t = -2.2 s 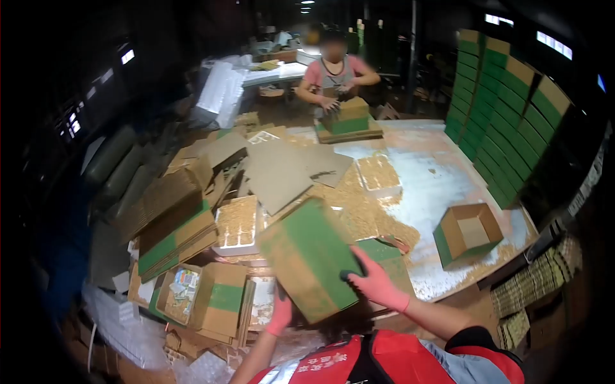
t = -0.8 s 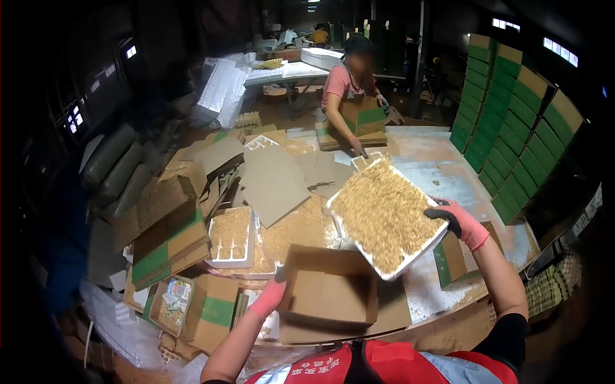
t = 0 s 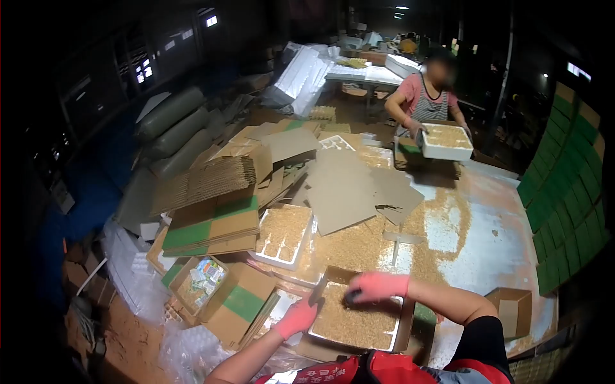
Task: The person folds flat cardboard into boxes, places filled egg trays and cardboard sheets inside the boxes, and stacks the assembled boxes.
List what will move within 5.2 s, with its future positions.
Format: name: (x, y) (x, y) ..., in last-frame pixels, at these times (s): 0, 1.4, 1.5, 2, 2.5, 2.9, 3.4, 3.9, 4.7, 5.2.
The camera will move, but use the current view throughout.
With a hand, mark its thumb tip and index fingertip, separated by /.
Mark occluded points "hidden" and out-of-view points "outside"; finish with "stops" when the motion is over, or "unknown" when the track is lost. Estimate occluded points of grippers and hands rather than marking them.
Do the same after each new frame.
green and brown cardboard box: (360, 312) (359, 319) (359, 319) (354, 314) (488, 292) (523, 317) (512, 316) stops
green and brown cardboard box: (421, 324) (421, 324) (421, 324) (421, 324) (421, 324) (421, 324) (404, 338) (375, 348) (369, 341) (345, 336)
plain cardboard sheet: hidden (355, 317) (363, 317) (354, 318) (500, 287) (533, 315) (520, 320) stops
left hand: (322, 301)/(317, 287) (258, 296)/(259, 288) (337, 315)/(341, 311) (336, 313)/(332, 293) (473, 293)/(480, 301) (515, 301)/(510, 308) (352, 314)/(341, 299) (318, 331)/(312, 302) (315, 365)/(322, 348) (344, 327)/(357, 315)
right hand: (354, 295)/(347, 281) (353, 346)/(351, 341) (356, 348)/(356, 340) (380, 330)/(399, 314) (538, 290)/(549, 285) (525, 350)/(524, 345) (435, 357)/(451, 336) (432, 372)/(433, 353) (412, 301)/(411, 289) (386, 319)/(391, 301)

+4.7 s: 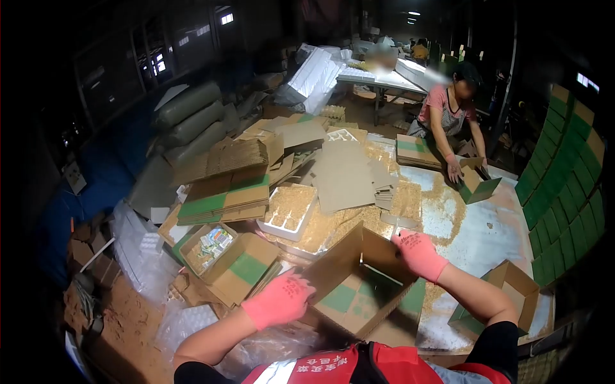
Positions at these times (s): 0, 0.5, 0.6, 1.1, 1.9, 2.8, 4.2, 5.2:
green and brown cardboard box: (357, 281) (339, 281) (336, 284) (329, 266) (330, 279) (326, 272) (352, 262) (377, 277)
white foam egg tray filled with husks: (288, 209) (288, 209) (288, 209) (288, 209) (291, 210) (377, 283) (344, 264) hidden
plain cardboard sheet: hidden hidden hidden hidden hidden hidden (332, 184) (372, 281)
left hand: (308, 305)/(316, 289) (338, 281)/(350, 270) (327, 262)/(327, 234) (292, 268)/(297, 255) (306, 274)/(308, 268) (314, 255)/(325, 256) (316, 200)/(318, 192) (338, 290)/(341, 289)
right hand: (398, 257)/(398, 246) (374, 267)/(378, 250) (374, 262)/(385, 242) (355, 284)/(375, 269) (284, 229)/(283, 231) (422, 261)/(416, 256) (392, 252)/(394, 241) (361, 225)/(368, 212)

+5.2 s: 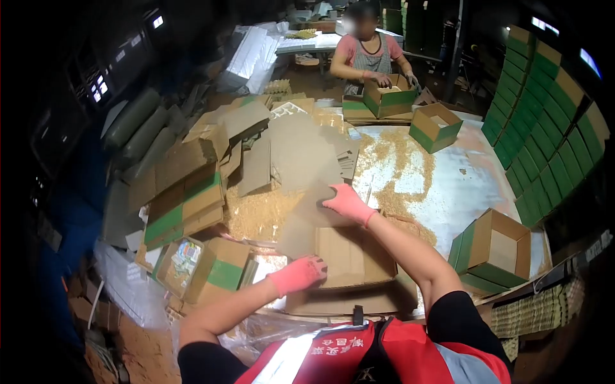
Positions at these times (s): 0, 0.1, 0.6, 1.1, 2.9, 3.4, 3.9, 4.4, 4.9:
green and brown cardboard box: (354, 257) (347, 254) (339, 248) (359, 253) (511, 237) stops
green and brown cardboard box: (356, 300) (356, 300) (356, 300) (356, 300) hidden hidden hidden (328, 273) (325, 264)
plain cardboard sheet: (352, 257) (347, 255) (519, 241) stops
plain cardboard sheet: (312, 216) (319, 193) (383, 203) stops
left hand: (316, 280)/(318, 279) (311, 278)/(316, 277) (274, 246)/(275, 223) (320, 255)/(335, 251) unknown
right hand: (322, 205)/(327, 189) (341, 171)/(351, 157) (404, 236)/(400, 229) (384, 243)/(401, 218) unknown

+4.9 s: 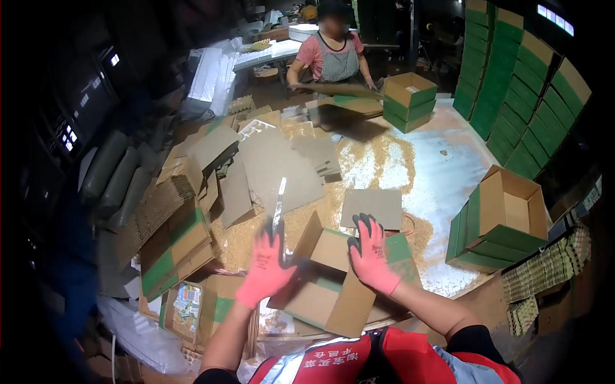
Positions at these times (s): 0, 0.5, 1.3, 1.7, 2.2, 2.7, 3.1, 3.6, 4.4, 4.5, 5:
green and brown cardboard box: (327, 278) (323, 287) (329, 298) (333, 305) (315, 298) (333, 287) stops
white foam egg tray filled with husks: (309, 213) (309, 213) (309, 227) (313, 210) (357, 296) (331, 290) (331, 286) (331, 286) hidden hidden hidden
plain cardboard sheet: (371, 208) (371, 208) (371, 208) (371, 208) (371, 208) (371, 208) (361, 200) (373, 191) (333, 280) (332, 283) (336, 288)
small colorful card: hidden hidden hidden hidden hidden hidden hidden hidden hidden (179, 280) (326, 268)
left hand: (316, 273)/(300, 243) (288, 301)/(282, 283) (285, 308)/(273, 292) (286, 311)/(279, 295) (297, 267)/(306, 267) (288, 281)/(290, 274) (291, 280)/(286, 273) (191, 302)/(188, 302) (165, 302)/(162, 297) (191, 296)/(186, 288) (289, 294)/(284, 276)
right hand: (351, 245)/(359, 219) (339, 284)/(350, 252) (322, 236)/(336, 234) (335, 211)/(349, 201) (402, 272)/(388, 252) (354, 277)/(348, 271) (339, 236)/(328, 220) (366, 211)/(363, 201) (352, 302)/(337, 279) (355, 305)/(343, 283) (387, 276)/(382, 264)

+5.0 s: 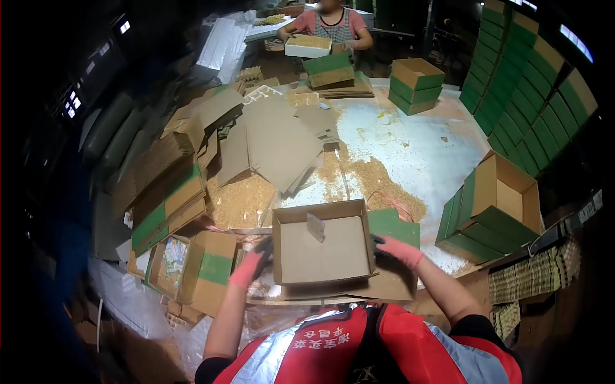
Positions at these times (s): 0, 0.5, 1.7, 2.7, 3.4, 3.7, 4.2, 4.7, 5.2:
green and brown cardboard box: (322, 246) (321, 240) (510, 194) (508, 182) stops
green and brown cardboard box: (386, 261) (386, 261) (386, 261) (353, 256) (324, 240) (326, 238) (336, 251) (335, 263) (311, 246)
plain cardboard sheet: (323, 250) (315, 243) (524, 191) hidden hidden hidden hidden hidden hidden
small colorful card: (315, 228) (292, 247) (497, 186) hidden hidden hidden hidden hidden hidden
left hand: (275, 250)/(273, 233) (283, 237)/(298, 237) (514, 171)/(512, 181) (304, 257)/(283, 247) (315, 261)/(310, 234) (318, 266)/(322, 245) (304, 292)/(300, 276) (320, 255)/(322, 235) (289, 252)/(282, 227)
right hand: (376, 244)/(372, 232) (352, 248)/(367, 234) (523, 242)/(523, 237) (407, 270)/(429, 257) (403, 259)/(397, 235) (374, 223)/(362, 193) (365, 198)/(363, 188) (341, 225)/(347, 196) (366, 245)/(375, 232)

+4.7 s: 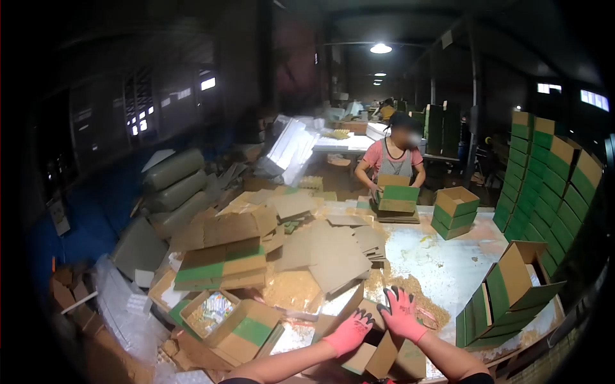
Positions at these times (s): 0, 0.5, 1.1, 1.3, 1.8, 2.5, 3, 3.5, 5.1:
green and brown cardboard box: (370, 341) (351, 330) (370, 340) (369, 341) (360, 343) (358, 345) (373, 348) (371, 350) (372, 335)
white foam egg tray filled with husks: (293, 292) (293, 292) (293, 292) (293, 292) (293, 292) (299, 287) (381, 223) (400, 334) hidden
plain cardboard sheet: hidden hidden hidden hidden hidden (360, 283) (360, 283) (360, 283) (375, 331)
left hand: (361, 332)/(366, 318) (337, 326)/(334, 309) (339, 337)/(333, 325) (334, 344)/(329, 333) (332, 350)/(325, 337) (332, 350)/(327, 338) (333, 345)/(325, 334) (352, 317)/(357, 319) (343, 351)/(348, 350)
right hand: (383, 311)/(390, 292) (396, 335)/(404, 327) (378, 342)/(367, 331) (384, 312)/(380, 306) (332, 311)/(335, 302) (317, 289)/(323, 292) (408, 225)/(402, 226) (415, 316)/(411, 316) (445, 305)/(450, 287)

